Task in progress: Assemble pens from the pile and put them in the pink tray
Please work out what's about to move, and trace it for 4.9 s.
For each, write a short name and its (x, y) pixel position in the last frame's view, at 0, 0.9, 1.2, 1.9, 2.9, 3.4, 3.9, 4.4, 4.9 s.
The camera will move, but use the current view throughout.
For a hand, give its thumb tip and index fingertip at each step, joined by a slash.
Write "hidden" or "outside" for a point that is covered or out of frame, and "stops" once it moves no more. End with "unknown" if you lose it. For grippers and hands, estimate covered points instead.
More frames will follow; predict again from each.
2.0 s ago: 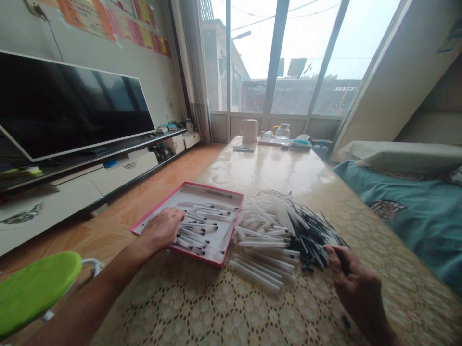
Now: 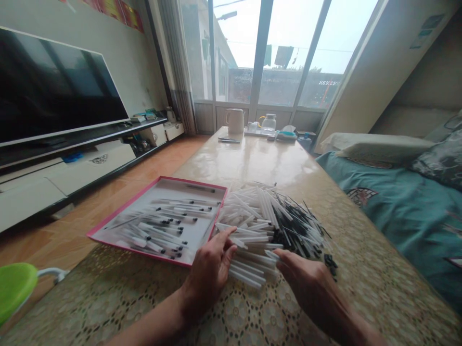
translucent white pen: (274, 256) (251, 254) (251, 254) (253, 255) (252, 255) (253, 254) (251, 252) (246, 246) hidden
left hand: (237, 248)/(241, 235) (242, 249)/(241, 249) (242, 248)/(239, 250) (243, 248)/(241, 253) (243, 249)/(241, 252) (244, 249)/(241, 252) (243, 247)/(240, 250) (238, 244)/(233, 244) (243, 248)/(225, 222)
right hand: (282, 264)/(274, 262) (284, 265)/(283, 284) (281, 268)/(281, 282) (282, 266)/(280, 277) (281, 267)/(278, 272) (282, 266)/(280, 276) (287, 262)/(283, 267) (331, 243)/(331, 250) (324, 232)/(325, 232)

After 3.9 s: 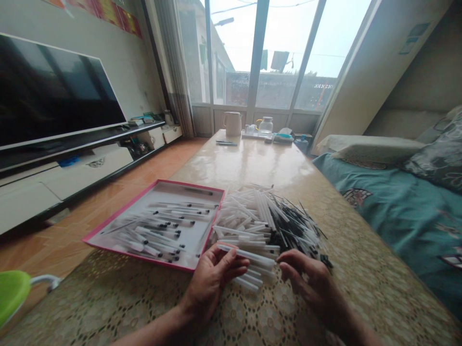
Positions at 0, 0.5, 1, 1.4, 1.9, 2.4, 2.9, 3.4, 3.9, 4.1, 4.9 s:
translucent white pen: hidden hidden hidden hidden hidden (183, 205) (263, 276) (261, 281) (261, 296) (260, 294) (273, 268)
left hand: (239, 249)/(237, 253) (234, 246)/(229, 246) (240, 250)/(222, 225) (265, 309)/(279, 301) (191, 210)/(197, 210) (190, 205)/(192, 208) (253, 273)/(255, 279) (254, 286)/(250, 284) (258, 300)/(249, 301) (256, 299)/(246, 305) (238, 260)/(239, 242)
right hand: (283, 264)/(279, 268) (325, 243)/(325, 250) (319, 233)/(320, 233) (324, 240)/(323, 236) (319, 240)/(316, 237) (317, 241)/(314, 238) (277, 279)/(274, 259) (272, 289)/(274, 296) (266, 300)/(277, 310) (260, 304)/(273, 306) (275, 274)/(271, 276)

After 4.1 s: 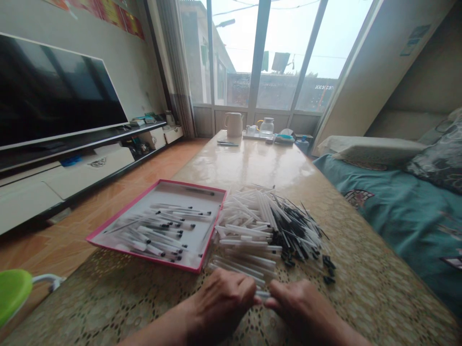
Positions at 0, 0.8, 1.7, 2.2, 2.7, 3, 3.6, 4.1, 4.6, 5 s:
translucent white pen: (263, 294) (276, 269) (253, 256) (253, 256) (251, 257) (251, 257) (250, 257) (250, 257) (248, 254) (250, 258)
left hand: (259, 298)/(249, 304) (241, 259)/(242, 242) (241, 250)/(239, 250) (242, 251)/(241, 250) (244, 253)/(242, 253) (244, 254)/(242, 253) (244, 253)/(242, 253) (245, 254)/(243, 254) (242, 250)/(240, 251) (245, 255)/(243, 254)
right hand: (263, 304)/(276, 306) (278, 274)/(274, 276) (285, 266)/(286, 282) (283, 268)/(283, 280) (284, 267)/(281, 280) (282, 268)/(278, 273) (281, 269)/(276, 269) (282, 268)/(278, 276) (285, 263)/(281, 257) (284, 268)/(285, 277)

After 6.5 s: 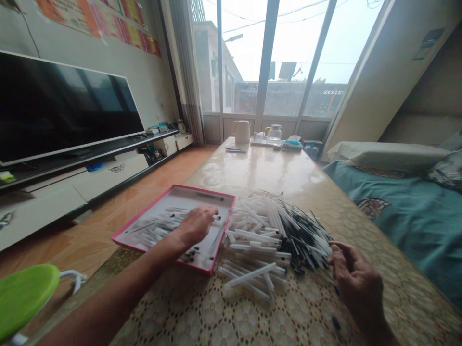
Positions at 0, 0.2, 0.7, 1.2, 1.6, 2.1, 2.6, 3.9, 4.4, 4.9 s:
translucent white pen: hidden hidden (193, 217) (273, 286) (269, 271) (273, 286) (274, 291) (309, 257) (293, 260) (269, 267)
left hand: (213, 220)/(219, 221) (201, 214)/(203, 220) (202, 214)/(205, 216) (271, 288)/(275, 293) (257, 277)/(263, 270) (264, 287)/(265, 284) (265, 290)/(257, 296) (253, 284)/(255, 285) (266, 247)/(265, 240) (261, 262)/(259, 262)
right hand: (334, 249)/(331, 247) (332, 248)/(329, 247) (329, 250)/(325, 247) (286, 293)/(283, 275) (295, 275)/(291, 279) (282, 291)/(284, 303) (280, 297)/(288, 304) (307, 262)/(307, 270) (297, 270)/(293, 272) (296, 272)/(296, 289)

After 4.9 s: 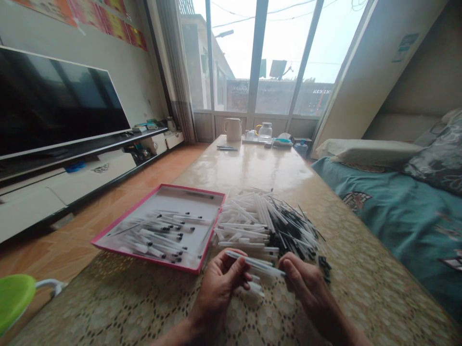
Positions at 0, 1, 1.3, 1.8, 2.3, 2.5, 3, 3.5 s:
translucent white pen: (256, 263) (250, 259) stops
left hand: (247, 258)/(246, 259) (242, 253)/(239, 255) (242, 254)/(239, 256) (242, 254)/(239, 256) (242, 254)/(239, 256) (242, 254)/(239, 255) (239, 251)/(236, 253) (240, 251)/(237, 252)
right hand: (282, 266)/(282, 282) (278, 266)/(280, 284) (277, 268)/(275, 275) (277, 267)/(275, 273) (276, 267)/(274, 274) (275, 269)/(273, 269) (284, 262)/(284, 262) (282, 264)/(282, 271)

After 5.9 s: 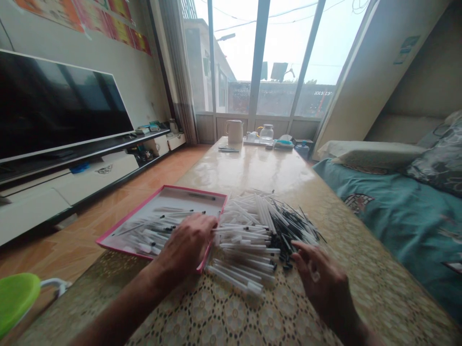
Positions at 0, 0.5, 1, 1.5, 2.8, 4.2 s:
translucent white pen: hidden (261, 275) (263, 289) (263, 287) (284, 255) (253, 258)
right hand: (297, 259)/(293, 248) (276, 283)/(279, 292) (266, 295)/(276, 303) (269, 292)/(279, 300) (287, 261)/(294, 273) (284, 267)/(286, 279)

